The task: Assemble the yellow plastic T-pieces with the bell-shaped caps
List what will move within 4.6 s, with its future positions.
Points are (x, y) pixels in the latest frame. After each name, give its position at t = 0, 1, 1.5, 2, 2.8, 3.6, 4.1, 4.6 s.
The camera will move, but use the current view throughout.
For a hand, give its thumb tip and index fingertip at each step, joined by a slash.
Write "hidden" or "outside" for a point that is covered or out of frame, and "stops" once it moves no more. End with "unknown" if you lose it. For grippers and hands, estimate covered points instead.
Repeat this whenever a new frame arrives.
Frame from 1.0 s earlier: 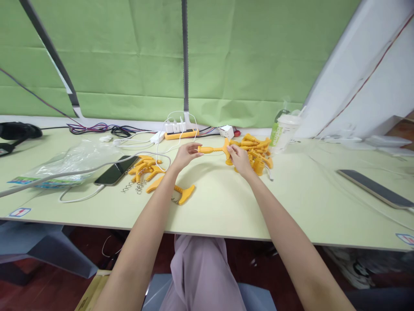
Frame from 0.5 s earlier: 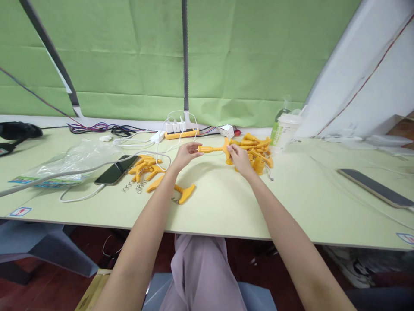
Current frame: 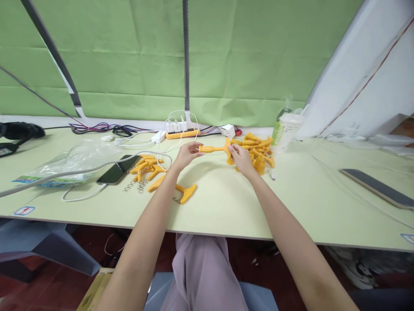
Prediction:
yellow T-piece with cap fitted: (217, 149) (241, 131) hidden hidden hidden hidden hidden hidden
yellow T-handle corkscrew: (187, 194) (187, 194) (187, 194) (187, 194) (194, 175) (231, 154) (225, 145) (231, 148)
left hand: (206, 154)/(204, 146) (201, 152)/(199, 145) (188, 186)/(194, 175) (190, 166)/(190, 166) (179, 152)/(180, 154) (191, 155)/(192, 155) (205, 153)/(205, 143) (197, 154)/(198, 141)
right hand: (228, 146)/(231, 155) (254, 130)/(253, 140) unknown

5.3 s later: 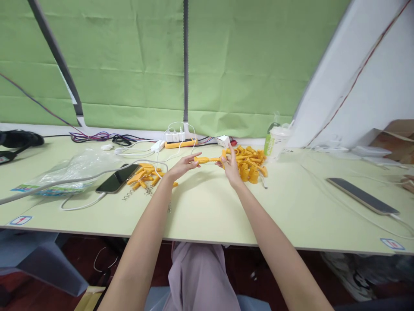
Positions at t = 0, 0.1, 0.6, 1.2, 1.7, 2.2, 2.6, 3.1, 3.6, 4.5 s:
left hand: (200, 162)/(202, 153) (200, 164)/(202, 154) (196, 166)/(193, 156) (196, 166)/(192, 157) (195, 166)/(189, 157) (200, 159)/(199, 150) (200, 165)/(200, 156) stops
right hand: (221, 156)/(223, 151) (221, 155)/(223, 152) (220, 157)/(221, 159) (219, 158)/(221, 159) (219, 160)/(217, 152) (222, 155)/(224, 163) (221, 155)/(225, 166) stops

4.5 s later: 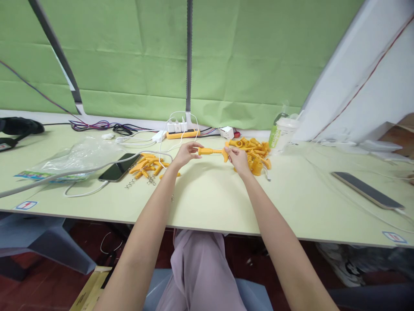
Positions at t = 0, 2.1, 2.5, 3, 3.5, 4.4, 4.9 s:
yellow T-handle corkscrew: (178, 175) (178, 175) (178, 175) (178, 175) (178, 175) (201, 164) (213, 164)
yellow bell-shaped cap: hidden hidden hidden (238, 167) (227, 163) (226, 169) (225, 172)
left hand: (203, 158)/(203, 149) (183, 158)/(185, 156) (182, 155)/(185, 155) (181, 154)/(184, 154) (178, 152)/(181, 153) (178, 151)/(180, 151) (183, 153)/(185, 154)

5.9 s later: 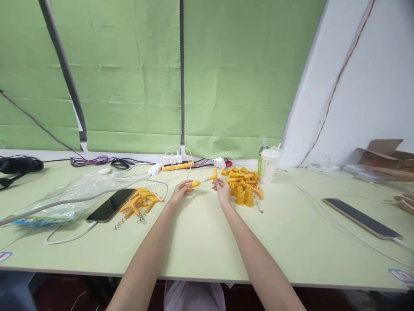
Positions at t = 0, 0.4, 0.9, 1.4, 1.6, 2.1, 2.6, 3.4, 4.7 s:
yellow T-handle corkscrew: (214, 175) (218, 180) (214, 181) (210, 181) (210, 183) (213, 187) stops
left hand: (192, 183)/(193, 182) (190, 180)/(188, 179) (193, 183)/(192, 180) (191, 186)/(190, 180) (191, 187)/(190, 180) (191, 189)/(191, 181) (190, 190)/(190, 182) (190, 184)/(190, 177) (193, 192)/(194, 178)
right hand: (214, 179)/(216, 181) (215, 182)/(216, 184) (212, 184)/(212, 185) (209, 184)/(211, 180) (211, 181)/(210, 180) (211, 184)/(212, 185) (210, 187)/(209, 183) (213, 181)/(212, 186) (213, 179)/(211, 186)

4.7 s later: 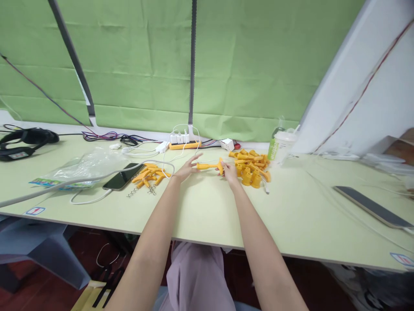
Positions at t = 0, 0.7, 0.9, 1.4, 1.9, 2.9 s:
left hand: (201, 170)/(203, 157) (203, 167)/(202, 157) (203, 168)/(203, 158) (201, 164)/(200, 158) (200, 171)/(199, 164) (201, 159)/(201, 169)
right hand: (221, 159)/(219, 166) (221, 159)/(219, 164) (220, 161)/(221, 161) (215, 166)/(216, 160) (217, 162)/(219, 170) (218, 161)/(219, 168)

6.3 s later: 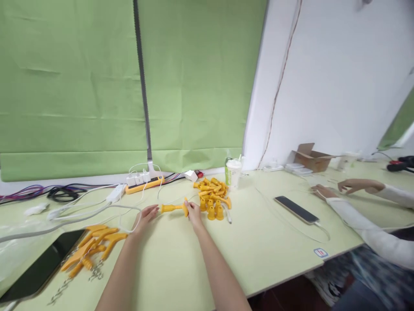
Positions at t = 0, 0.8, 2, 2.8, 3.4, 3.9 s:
left hand: (158, 209)/(159, 207) (160, 208)/(160, 207) (162, 215)/(162, 210) (160, 207)/(154, 197) (165, 203)/(168, 204) (165, 208)/(165, 206)

